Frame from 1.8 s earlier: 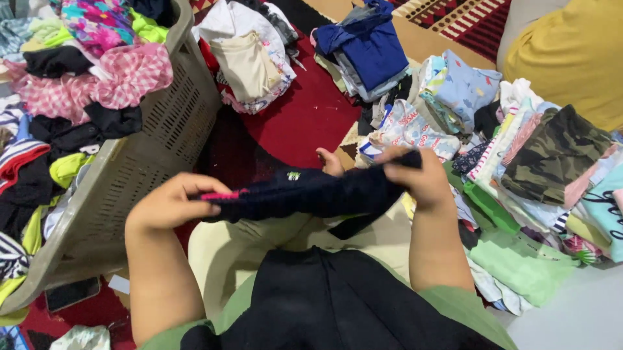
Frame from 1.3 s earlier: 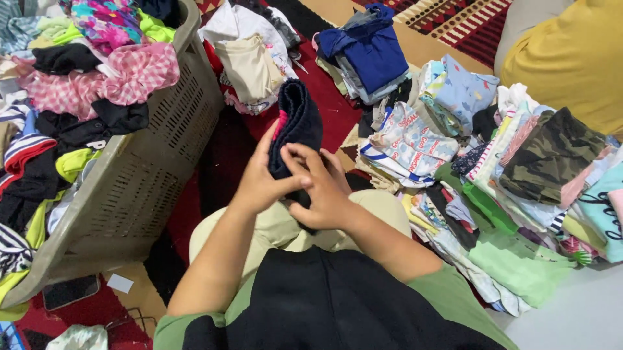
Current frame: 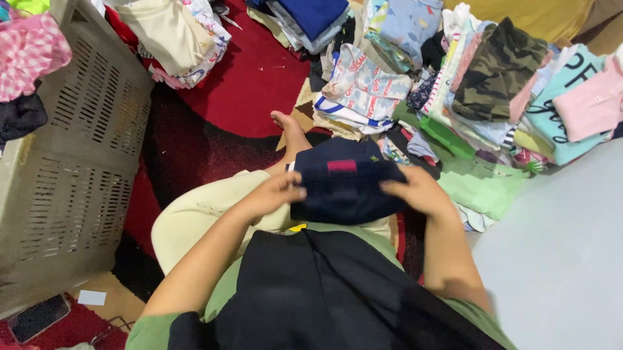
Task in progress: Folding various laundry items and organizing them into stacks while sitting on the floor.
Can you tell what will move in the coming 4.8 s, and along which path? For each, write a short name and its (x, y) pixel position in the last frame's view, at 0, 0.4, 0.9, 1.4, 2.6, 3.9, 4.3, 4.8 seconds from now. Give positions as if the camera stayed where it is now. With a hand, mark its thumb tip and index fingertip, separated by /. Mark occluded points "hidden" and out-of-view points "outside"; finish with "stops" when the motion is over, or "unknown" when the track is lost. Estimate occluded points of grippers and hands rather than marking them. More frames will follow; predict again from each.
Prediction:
navy shorts with pink label: (346, 182) (340, 179) (336, 90) (362, 70) (358, 84) stops
left hand: (303, 195)/(304, 191) (304, 180)/(286, 177) (282, 179)/(287, 178) (284, 176)/(289, 174) (278, 178)/(284, 178) outside outside outside
right hand: (382, 191)/(384, 181) (356, 169)/(371, 159) (363, 83)/(378, 58) (354, 75)/(377, 50) (262, 172)/(260, 149) (265, 178)/(269, 162) (264, 176)/(269, 161) (277, 173)/(276, 159)

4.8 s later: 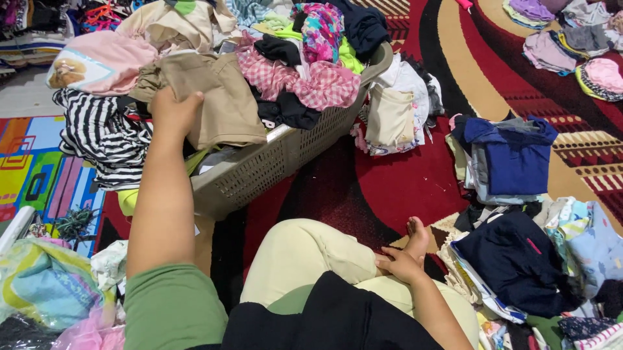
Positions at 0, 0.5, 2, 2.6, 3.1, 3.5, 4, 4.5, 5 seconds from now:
khaki pants: (202, 97) (228, 93) (373, 228) (371, 226) (381, 205) (399, 217) (399, 217) (389, 215) (391, 217)
left hand: (199, 93)/(189, 89) (297, 137)/(310, 124) (326, 222)/(311, 205) (327, 204)/(310, 190) (327, 187)/(319, 186) (362, 234)/(360, 237) (367, 260)/(370, 242) (341, 221)/(323, 185) (343, 210)/(342, 205)
right hand: (377, 261)/(382, 248) (377, 262)/(382, 250) (396, 241)/(406, 240) (399, 221)/(410, 237) (437, 201)/(439, 200) (374, 245)/(394, 232) (369, 246)/(372, 237) (365, 254)/(361, 249) (377, 246)/(376, 240)

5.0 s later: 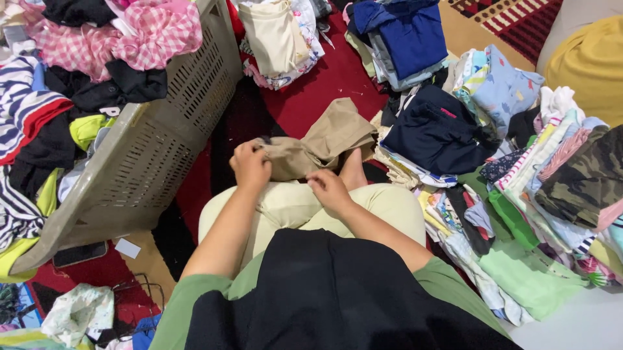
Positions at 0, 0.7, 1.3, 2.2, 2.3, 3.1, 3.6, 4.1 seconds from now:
khaki pants: (319, 144) (324, 158) (331, 152) (341, 187) (342, 185) (348, 189) (351, 160) (347, 202)
left hand: (268, 161)/(265, 156) (293, 200)/(301, 192) (311, 191)/(316, 187) (330, 209)/(325, 202) (334, 212)/(322, 206) (318, 205)/(323, 200) (300, 125)/(294, 124) (339, 204)/(347, 191)
right hand: (311, 181)/(309, 175) (330, 207)/(337, 165) (318, 193)/(332, 148) (403, 227)/(387, 184) (408, 235)/(402, 184) (391, 240)/(368, 218) (436, 213)/(412, 193) (410, 252)/(376, 236)

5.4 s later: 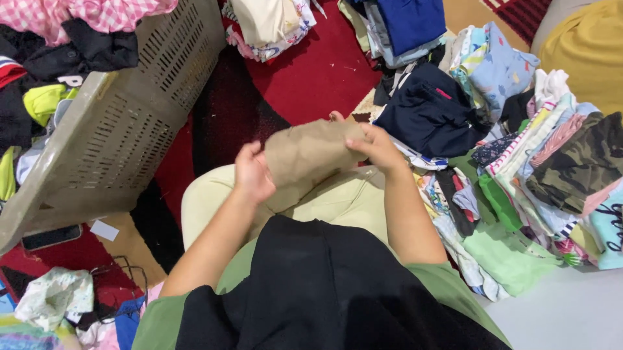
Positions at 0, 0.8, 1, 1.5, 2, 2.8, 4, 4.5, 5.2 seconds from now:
khaki pants: (310, 156) (291, 132) (262, 114) (235, 211) (234, 214) (231, 209) (428, 111) (440, 107) (438, 113)
left hand: (263, 142)/(281, 146) (243, 134)/(247, 104) (206, 128)/(214, 115) (211, 283)/(212, 277) (182, 227)/(168, 212) (188, 203)/(163, 196) (220, 181)/(200, 171) (223, 174)/(204, 165) (223, 177)/(204, 167)
right hand: (336, 141)/(336, 128) (338, 138)/(328, 105) (325, 130)/(312, 110) (297, 241)/(291, 231) (268, 191)/(265, 169) (249, 189)/(265, 175) (459, 113)/(482, 108) (419, 86)/(440, 77) (380, 112)/(402, 106)

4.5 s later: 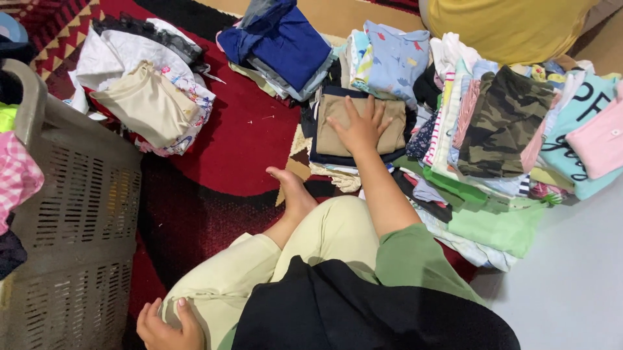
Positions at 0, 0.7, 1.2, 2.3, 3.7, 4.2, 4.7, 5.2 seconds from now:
navy and white striped shirt with red trim: outside outside outside outside (258, 259) (222, 249) (186, 260) (176, 314)
left hand: (180, 298)/(157, 299) (180, 303)/(158, 301) (160, 314)/(155, 310) outside (266, 292)/(223, 241) (168, 274)/(168, 256) (108, 287)/(95, 281) (164, 313)/(158, 317)
right hand: (327, 119)/(344, 99) (303, 160)/(324, 141) (274, 277)/(250, 235) (272, 275)/(252, 242) (255, 214)/(249, 203) (260, 195)/(264, 187) (281, 179)/(277, 171) (229, 253)/(216, 215)

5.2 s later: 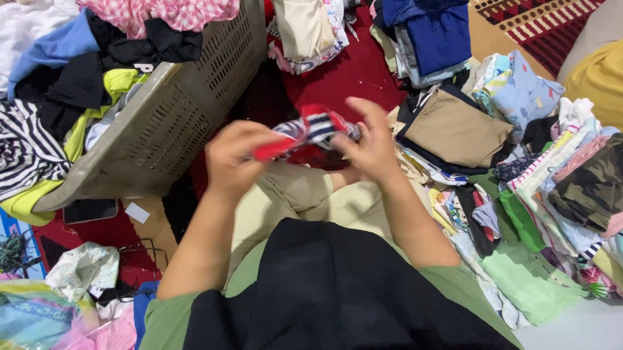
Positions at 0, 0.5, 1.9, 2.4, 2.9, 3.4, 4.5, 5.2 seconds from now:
navy and white striped shirt with red trim: (307, 136) (313, 154) (269, 186) (262, 184) (262, 193) stops
left hand: (276, 144)/(278, 139) (276, 157)/(286, 145) (210, 217)/(218, 209) (155, 196)/(166, 183) (232, 206)/(232, 193) (227, 219)/(230, 206) (224, 228)/(221, 225) (235, 163)/(229, 171)
right hand: (336, 137)/(350, 101) (331, 139)/(328, 131) (345, 203)/(335, 193) (367, 129)/(356, 119) (292, 200)/(288, 181) (290, 230)/(294, 218) (306, 175)/(303, 157) (279, 153)/(285, 155)

